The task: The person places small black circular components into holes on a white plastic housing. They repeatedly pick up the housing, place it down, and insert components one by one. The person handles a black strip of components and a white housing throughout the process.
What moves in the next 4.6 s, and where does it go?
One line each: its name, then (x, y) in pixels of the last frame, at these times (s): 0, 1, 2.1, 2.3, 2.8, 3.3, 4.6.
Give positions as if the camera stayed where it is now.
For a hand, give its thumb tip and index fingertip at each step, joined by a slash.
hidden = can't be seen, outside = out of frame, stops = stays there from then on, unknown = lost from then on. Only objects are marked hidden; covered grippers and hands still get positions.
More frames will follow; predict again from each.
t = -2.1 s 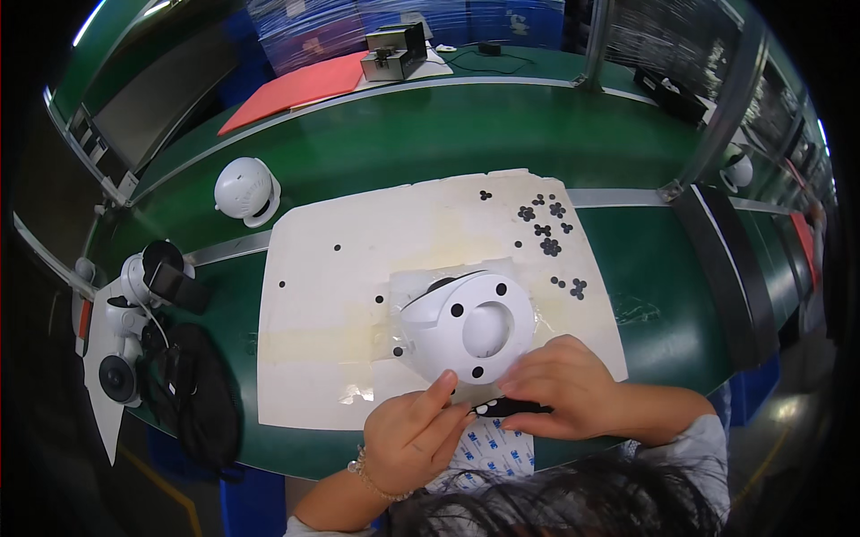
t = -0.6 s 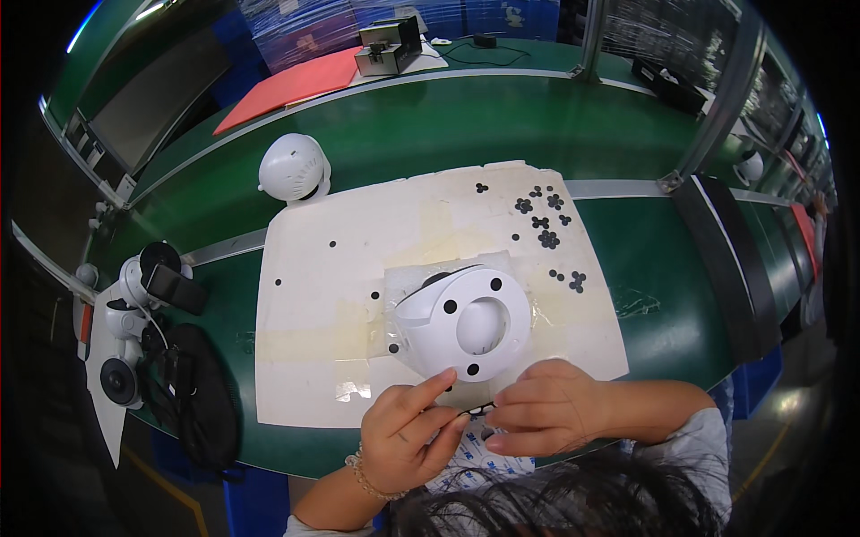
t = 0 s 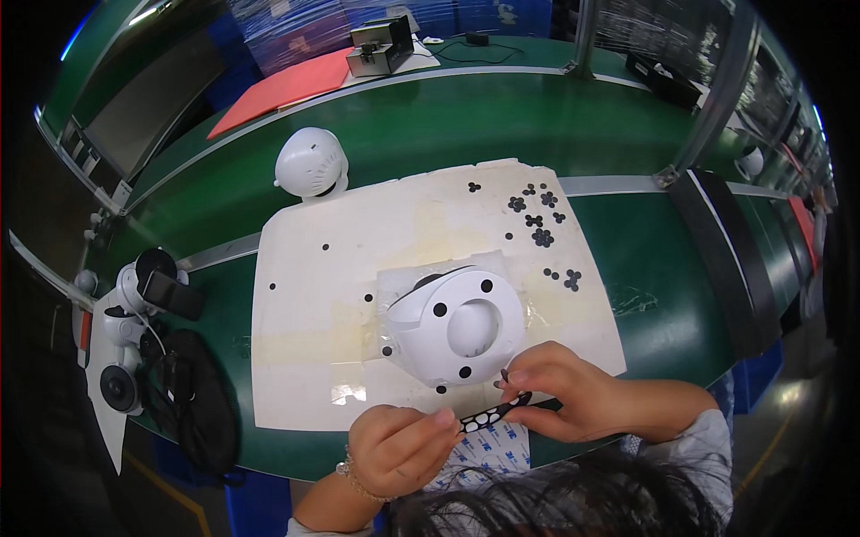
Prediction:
white round camera housing: (453, 324) (453, 324) (455, 317) (481, 230) (567, 119) (660, 138) (660, 138)
white round camera housing: (312, 164) (312, 164) (312, 164) (312, 164) (312, 164) (475, 112) (451, 309)
sheet of black adhesive pads with printed backing: (489, 435) (486, 420) (485, 421) (483, 420) (491, 413) (487, 414) (488, 432)
left hand: (452, 428)/(452, 429) (449, 410)/(446, 402) (448, 407)/(446, 397) (451, 407)/(447, 397) (462, 413)/(462, 404) (448, 418)/(460, 395) (463, 408)/(458, 396)
right hand: (515, 418)/(498, 380) (529, 355)/(527, 294) (511, 341)/(519, 259) (551, 220)/(566, 161) (570, 170)/(545, 138) (440, 168)/(437, 124) (501, 422)/(489, 386)

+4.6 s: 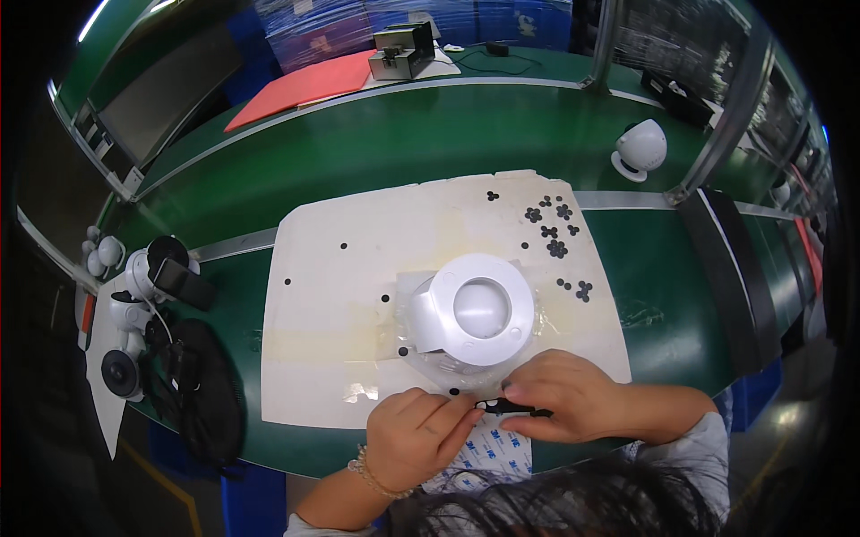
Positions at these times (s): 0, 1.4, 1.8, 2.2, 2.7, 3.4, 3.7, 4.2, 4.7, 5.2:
small black round pad: hidden hidden hidden hidden hidden hidden hidden hidden (492, 225) (475, 265)
small black round pad: hidden hidden hidden hidden hidden hidden hidden hidden (520, 184) (531, 258)
left hand: (472, 411)/(468, 399) (468, 427)/(470, 411) (470, 428)/(470, 414) (466, 426)/(466, 414) (462, 433)/(478, 417) (467, 428)/(475, 413) (462, 426)/(467, 411) (458, 428)/(463, 413) stops
right hand: (510, 425)/(502, 389) (507, 428)/(493, 373) (508, 424)/(487, 391) (508, 426)/(493, 388) (508, 425)/(486, 377) (531, 405)/(518, 358) (524, 414)/(509, 366) (525, 431)/(506, 427) (514, 281)/(517, 188) (518, 298)/(521, 248)

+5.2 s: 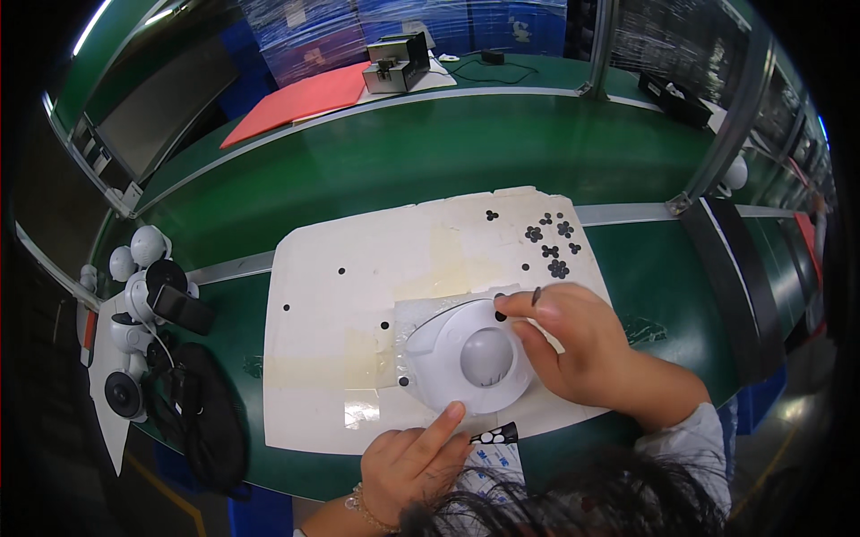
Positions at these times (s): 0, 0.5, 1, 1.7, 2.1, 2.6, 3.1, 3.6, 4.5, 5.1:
sheet of black adhesive pads with printed backing: (494, 454) (496, 454) (492, 455) (491, 458) (491, 456) (494, 459) (491, 481) (496, 478) stops
small black round pad: (478, 299) (457, 343) stops
small black round pad: (536, 297) (459, 246) hidden hidden (479, 403) stops
left hand: (460, 452)/(463, 440) (463, 453)/(465, 443) (463, 445)/(462, 438) (466, 440)/(457, 437) (467, 439)/(458, 437) (465, 439)/(458, 435) (479, 463)/(468, 455) (479, 461)/(472, 453) (482, 465)/(477, 457) (480, 458)/(483, 445)
right hand: (523, 330)/(527, 292) (471, 343)/(465, 246) (490, 363)/(465, 317) unknown

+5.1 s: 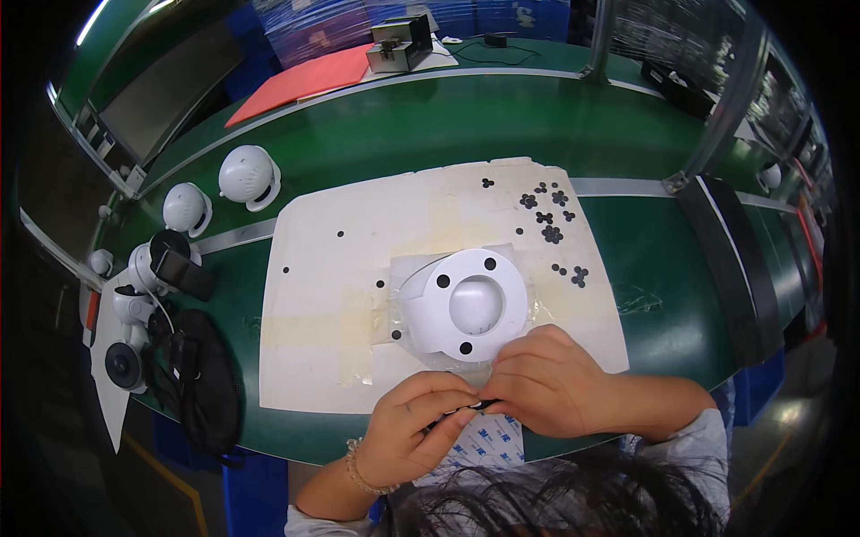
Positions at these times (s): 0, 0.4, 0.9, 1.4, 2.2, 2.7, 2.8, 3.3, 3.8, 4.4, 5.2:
white round camera housing: (464, 306) (464, 306) (464, 306) (464, 306) (464, 306) (464, 306) (464, 306) (464, 306) (464, 306) (464, 305) (596, 120)
sheet of black adhesive pads with printed backing: (489, 432) (489, 435) (490, 438) (494, 440) (493, 441) (496, 438) (496, 438) (493, 428) (488, 419) (488, 414) (488, 422)
left hand: (470, 413)/(472, 399) (472, 412)/(472, 399) (476, 418)/(476, 404) (479, 422)/(483, 412) (477, 417)/(483, 405) (477, 418)/(487, 409) (479, 419)/(485, 409) (469, 411)/(468, 402) (463, 400)/(462, 391) (462, 396)/(458, 388) (466, 408)/(465, 395)
right hand: (494, 411)/(486, 390) (499, 405)/(494, 389) (494, 413)/(496, 398) (504, 416)/(510, 407) (509, 412)/(519, 405) (509, 411)/(507, 404) (508, 416)/(502, 407) (533, 343)/(532, 334) (520, 334)/(520, 325) (525, 345)/(526, 326) (590, 167)/(587, 159)

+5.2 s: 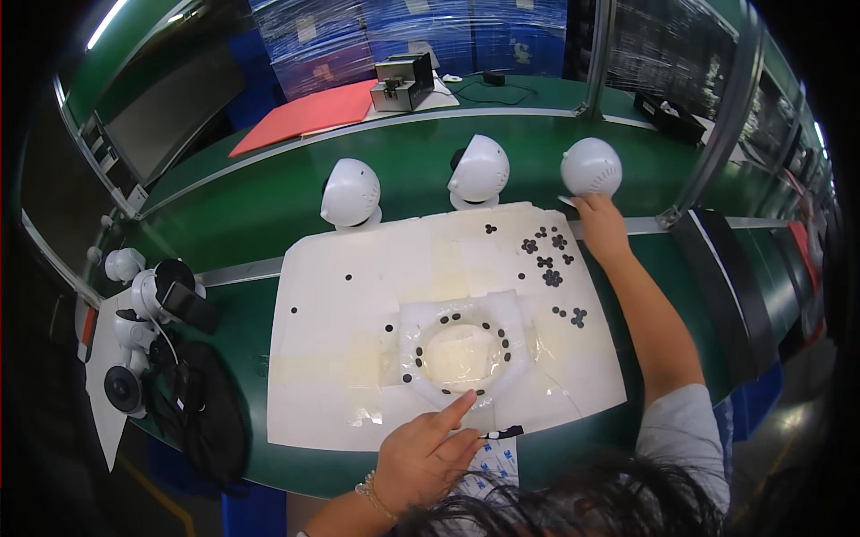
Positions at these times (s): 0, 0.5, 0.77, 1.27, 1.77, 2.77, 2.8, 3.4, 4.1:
white round camera housing: (591, 170) (620, 176) stops
white round camera housing: (478, 172) (478, 172) (503, 166) (474, 340) (470, 349) stops
white round camera housing: (351, 195) (351, 195) (351, 195) (351, 195) (351, 195) (351, 195) (351, 195) (518, 170) (665, 253)
left hand: (474, 444)/(472, 431) (473, 448)/(474, 429) (478, 447)/(478, 426) (484, 449)/(476, 441) (481, 460)/(478, 447) (478, 446)/(466, 448) (478, 446)/(466, 448) (493, 446)/(487, 420) (481, 449)/(478, 434)
right hand: (583, 210)/(581, 201) (472, 223)/(481, 208) (485, 178)/(494, 169) (496, 311)/(494, 302) (519, 460)/(505, 430) (507, 456)/(504, 435) (507, 457)/(504, 435) (507, 167)/(547, 130) (592, 367)/(618, 314)

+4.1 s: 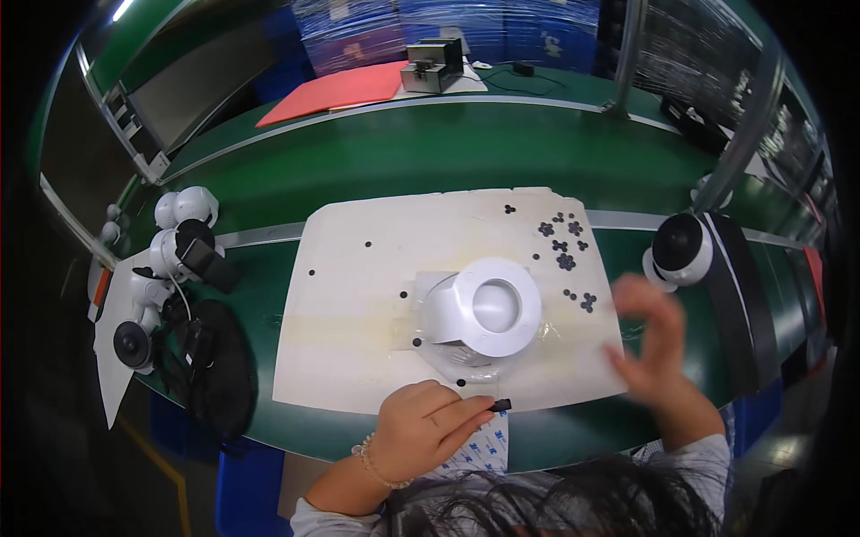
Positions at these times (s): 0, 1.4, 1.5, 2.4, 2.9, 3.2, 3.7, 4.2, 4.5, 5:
sheet of black adhesive pads with printed backing: (484, 436) (486, 415) (486, 415) (486, 420) (487, 419) (479, 434) (478, 485) (488, 531) outside (501, 514)
left hand: (485, 419)/(485, 403) (475, 399)/(469, 353) (475, 398)/(470, 355) (476, 395)/(476, 350) (484, 394)/(483, 347) (493, 385)/(491, 335) (501, 433)/(489, 398) (531, 491)/(516, 486) (543, 521)/(536, 518) (486, 513)/(488, 501)
right hand: (602, 349)/(632, 295) (529, 289)/(532, 230) (527, 294)/(533, 229) (492, 307)/(488, 300) (510, 322)/(497, 295) (524, 334)/(508, 284) (581, 367)/(587, 289) (635, 420)/(645, 387) (637, 420)/(645, 389) (517, 509)/(524, 460)

